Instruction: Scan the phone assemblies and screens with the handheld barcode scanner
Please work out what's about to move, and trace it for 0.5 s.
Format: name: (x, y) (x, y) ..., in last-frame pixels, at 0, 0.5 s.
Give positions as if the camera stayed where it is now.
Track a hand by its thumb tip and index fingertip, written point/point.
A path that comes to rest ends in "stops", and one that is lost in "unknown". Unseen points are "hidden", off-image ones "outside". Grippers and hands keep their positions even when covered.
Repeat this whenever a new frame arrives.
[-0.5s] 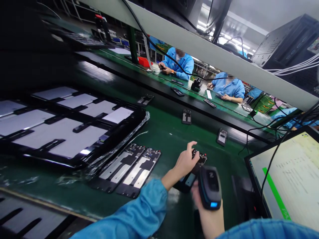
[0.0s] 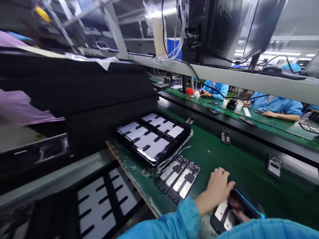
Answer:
black handheld barcode scanner: (252, 222) (243, 209)
left hand: (229, 180)/(228, 174) (184, 131)/(183, 128)

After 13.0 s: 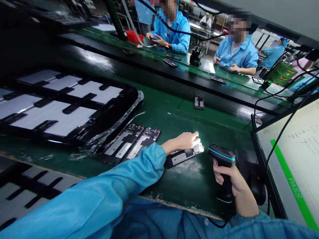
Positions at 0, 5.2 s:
black handheld barcode scanner: (223, 167) (209, 162)
black and silver phone assembly: (184, 155) (194, 167)
left hand: (199, 140)/(196, 141) (117, 87)/(117, 85)
right hand: (213, 167)/(214, 165) (200, 161)/(198, 153)

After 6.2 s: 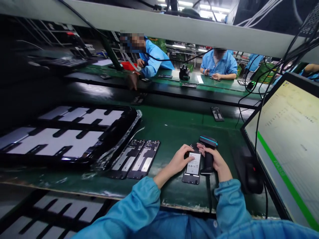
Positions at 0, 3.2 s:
black handheld barcode scanner: (208, 151) (198, 182)
left hand: (192, 158)/(194, 153) (197, 146)/(193, 148)
right hand: (202, 149)/(200, 144) (188, 185)/(191, 178)

